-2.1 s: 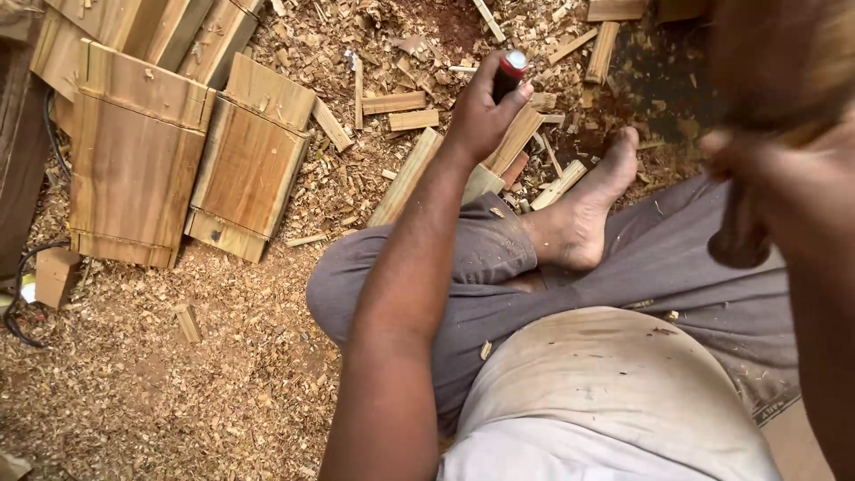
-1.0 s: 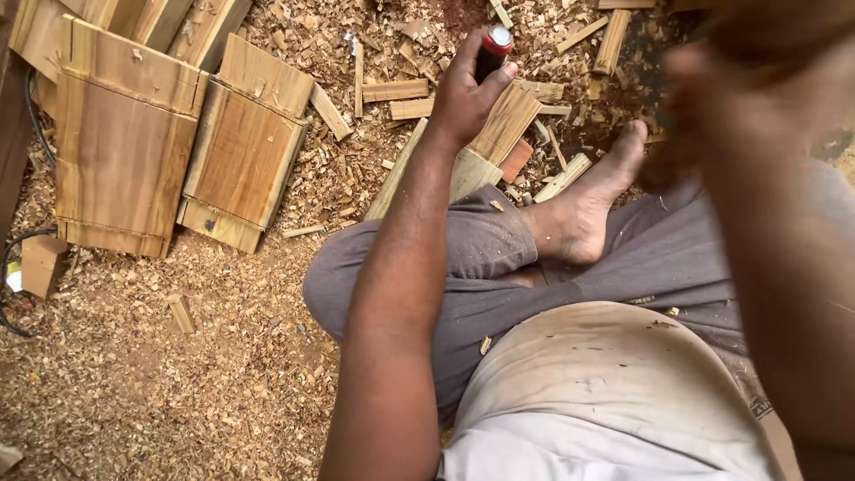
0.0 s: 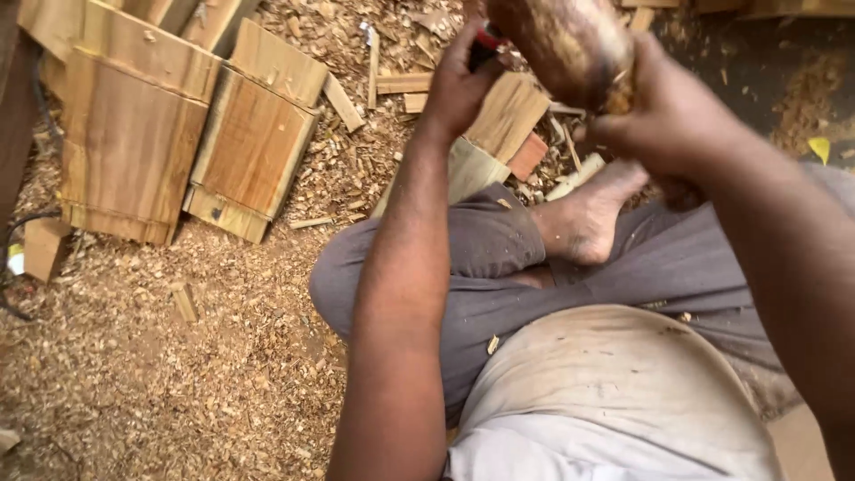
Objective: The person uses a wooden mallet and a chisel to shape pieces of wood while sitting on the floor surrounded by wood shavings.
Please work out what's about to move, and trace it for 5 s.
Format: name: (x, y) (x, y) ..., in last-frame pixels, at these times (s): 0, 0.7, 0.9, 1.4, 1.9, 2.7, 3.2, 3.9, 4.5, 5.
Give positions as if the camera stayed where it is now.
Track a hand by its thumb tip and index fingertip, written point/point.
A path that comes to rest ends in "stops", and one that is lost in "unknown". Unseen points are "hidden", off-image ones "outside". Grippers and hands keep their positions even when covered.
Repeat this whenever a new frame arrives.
wooden mallet: (581, 64) (609, 65) (622, 78) (621, 76) (648, 90) (649, 106) (777, 150) (768, 160) (799, 159) (555, 128)
chisel with red and black handle: (484, 47) (478, 45) (476, 40) (505, 47) (528, 58) (535, 70) (454, 134) (436, 110) (473, 64) (492, 79)
left hand: (511, 54)/(504, 40) (500, 58)/(487, 18) (499, 51)/(491, 33) (527, 58)/(510, 12) (546, 72)/(533, 40) (561, 88)/(554, 47) (494, 144)/(450, 76) (460, 107)/(449, 94) (515, 56)/(499, 62) (511, 99)/(506, 81)
right hand: (583, 140)/(621, 52) (596, 121)/(627, 45) (593, 142)/(643, 50) (603, 137)/(652, 43) (618, 149)/(683, 52) (642, 183)/(680, 100) (746, 218)/(801, 170) (742, 216)/(805, 169) (769, 211)/(815, 189) (597, 192)/(613, 96)

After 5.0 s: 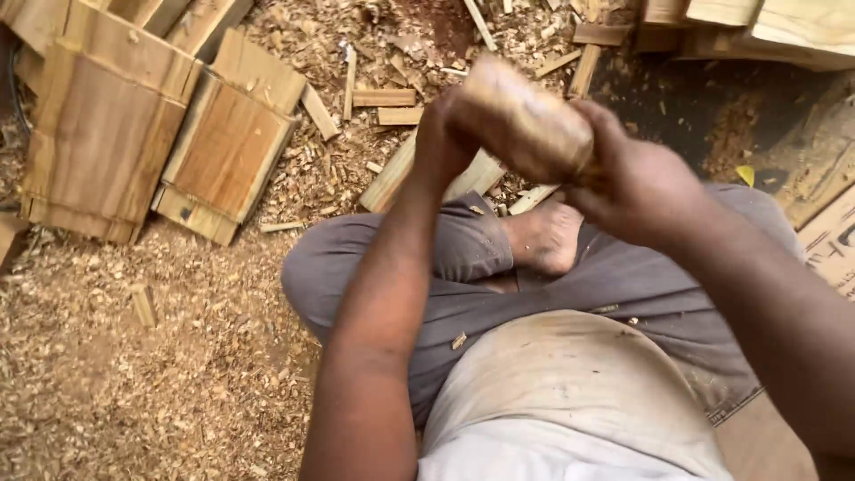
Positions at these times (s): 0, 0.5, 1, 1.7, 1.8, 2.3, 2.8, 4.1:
wooden mallet: (537, 130) (658, 84) (642, 107) (617, 85) (646, 86) (599, 113) (661, 123) (704, 165)
chisel with red and black handle: (479, 83) (495, 97) (429, 61) (497, 85) (510, 99) (514, 109) (578, 158) (673, 195)
pale streaked wooden plank: (448, 160) (448, 160) (448, 160) (448, 160) (448, 160) (448, 160) (448, 160) (470, 137)
left hand: (495, 104)/(492, 88) (529, 112)/(525, 82) (469, 48)/(454, 25) (535, 97)/(531, 69) (546, 112)/(543, 85) (534, 128)/(530, 106) (623, 175)/(605, 170) (463, 148)/(435, 118)
right hand: (574, 191)/(590, 103) (588, 183)/(621, 137) (625, 195)/(657, 129) (609, 179)/(659, 81) (618, 191)/(688, 91) (591, 206)/(643, 121) (629, 204)/(609, 185) (705, 208)/(696, 199)

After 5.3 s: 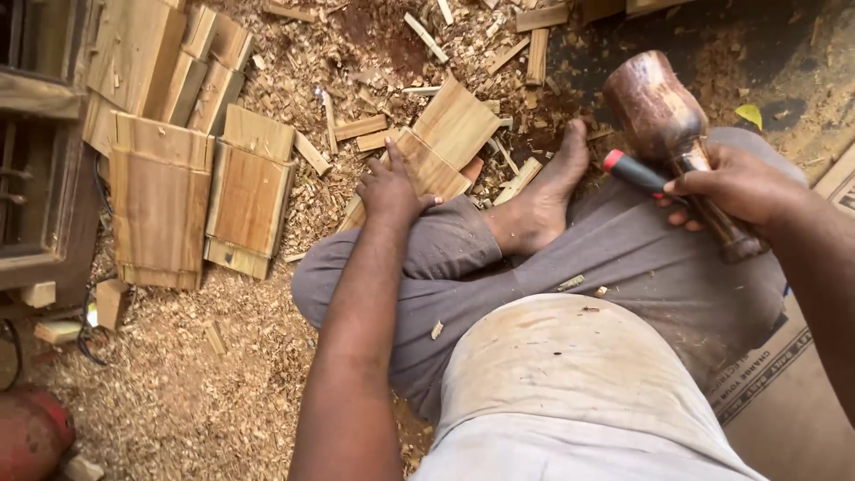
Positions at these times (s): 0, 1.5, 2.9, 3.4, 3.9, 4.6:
wooden mallet: (671, 134) (597, 161) (503, 59) (645, 59) (545, 82) (641, 62)
chisel with red and black handle: (639, 175) (558, 192) (429, 57) (445, 56) (429, 54) (471, 57)
pale streaked wooden plank: (425, 154) (346, 155) stops
left hand: (441, 198)/(384, 137) (549, 168)/(550, 167) (446, 62)/(431, 18) (463, 70)/(440, 21) (444, 66)/(433, 30) (489, 75)/(476, 36)
right hand: (673, 185)/(672, 178) (598, 223)/(598, 197) (523, 122)/(534, 20) (599, 98)/(616, 86) (535, 151)/(563, 62) (615, 96)/(627, 89)

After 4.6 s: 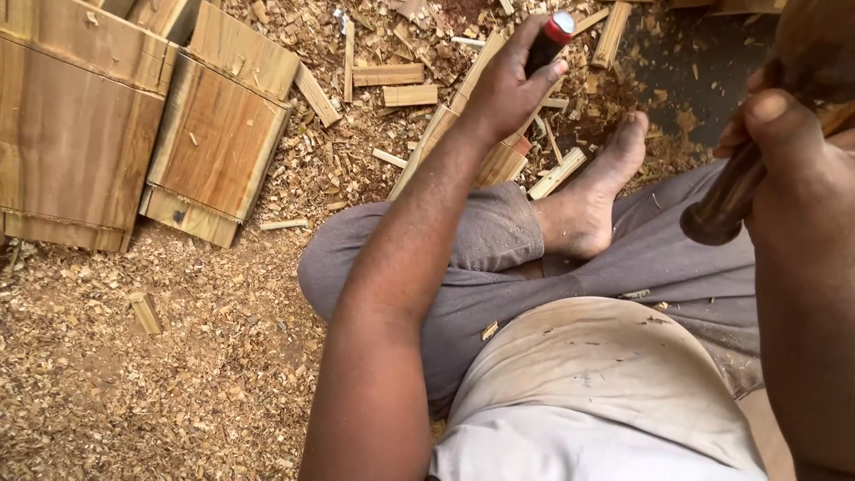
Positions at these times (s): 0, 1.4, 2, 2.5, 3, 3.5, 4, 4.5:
wooden mallet: (795, 80) (655, 97) (794, 104) (758, 118) (755, 121) (645, 109) (753, 115) (658, 104)
chisel with red and black handle: (546, 45) (540, 67) (555, 74) (561, 73) (564, 85) (554, 92) (544, 47) (534, 45)
left hand: (564, 68)/(555, 24) (565, 82)/(552, 36) (574, 90)/(557, 42) (581, 92)/(571, 49) (582, 103)/(573, 55) (581, 104)/(569, 58) (567, 64)/(550, 14) (551, 59)/(543, 25)
right hand: (764, 112)/(759, 105) (647, 167)/(691, 75) (705, 156)/(727, 136) (719, 181)/(788, 100) (680, 178)/(770, 102) (652, 192)/(703, 97) (722, 185)/(792, 100) (654, 188)/(700, 85)

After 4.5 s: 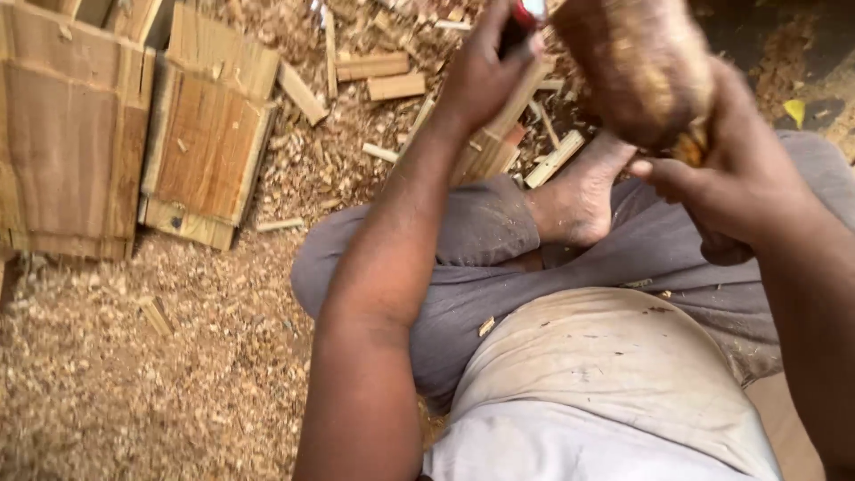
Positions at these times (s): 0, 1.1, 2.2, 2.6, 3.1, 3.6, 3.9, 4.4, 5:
wooden mallet: (648, 83) (693, 69) (608, 40) (754, 103) (776, 73) (750, 96) (766, 112) (777, 117) (773, 113)
chisel with red and black handle: (518, 27) (516, 34) (572, 58) (709, 156) (722, 117) (701, 136) (714, 144) (725, 150) (720, 149)
pale streaked wooden plank: (484, 134) (484, 134) (484, 134) (506, 115) (480, 88) (462, 21) (483, 81) (509, 151) (493, 132)
left hand: (536, 41)/(527, 5) (534, 50)/(526, 8) (591, 48)/(573, 29) (530, 44)/(497, 15) (536, 95)/outside (531, 57)/outside (387, 143)/(335, 108) (409, 250)/(419, 235) (410, 197)/(394, 180)
right hand: (646, 172)/(692, 61) (634, 120)/(706, 17) (614, 87)/(632, 58) (750, 175)/(768, 100) (755, 125)/(774, 87) (730, 147)/(724, 141) (747, 156)/(745, 137) (760, 161)/(766, 132) (751, 160)/(752, 135)

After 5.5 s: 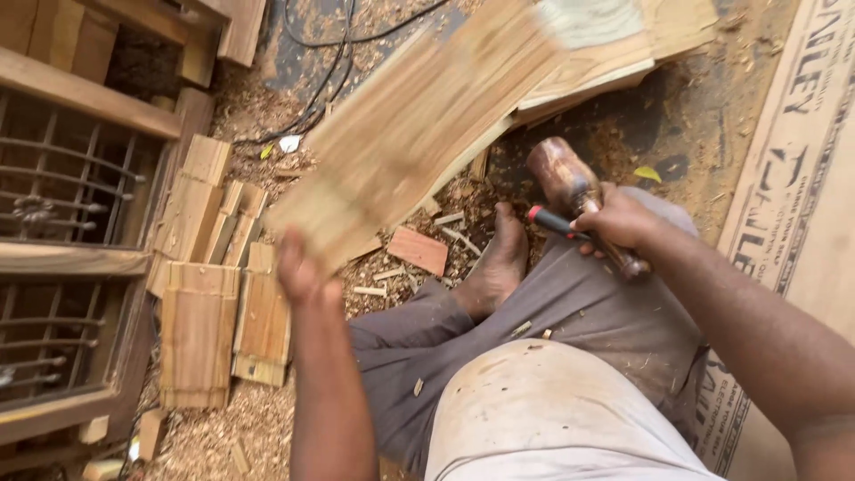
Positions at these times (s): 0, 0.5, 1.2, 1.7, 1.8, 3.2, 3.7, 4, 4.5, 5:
wooden mallet: (574, 191) (569, 194) (601, 152) hidden hidden (601, 171) (591, 172) (590, 171) (581, 181) (586, 169)
chisel with red and black handle: (554, 223) (549, 223) (606, 192) (608, 183) (605, 185) (579, 204) (568, 203) (571, 203) (562, 209) (569, 200)
pale streaked wooden plank: (414, 127) (547, 32) stops
orange-brown grooved wooden plank: (265, 318) (265, 318) (218, 301) (204, 301) (210, 290) (301, 287) (380, 259) (398, 260) (397, 259) (406, 254)
left hand: (288, 225)/(295, 213) (392, 180)/(376, 173) (257, 330)/(226, 331) (254, 325)/(185, 322) (249, 323)/(187, 321) (304, 327)/(283, 304) (362, 286)/(355, 267) (391, 275)/(381, 251) (406, 248)/(405, 238) (355, 264)/(336, 253)
right hand: (577, 222)/(585, 197) (570, 223)/(575, 201) (624, 235)/(624, 227) (618, 225)/(625, 226) (620, 228)/(627, 230) (602, 205)/(603, 199) (591, 202)/(592, 187) (591, 202)/(594, 180) (586, 204)/(585, 200) (592, 196)/(591, 192)

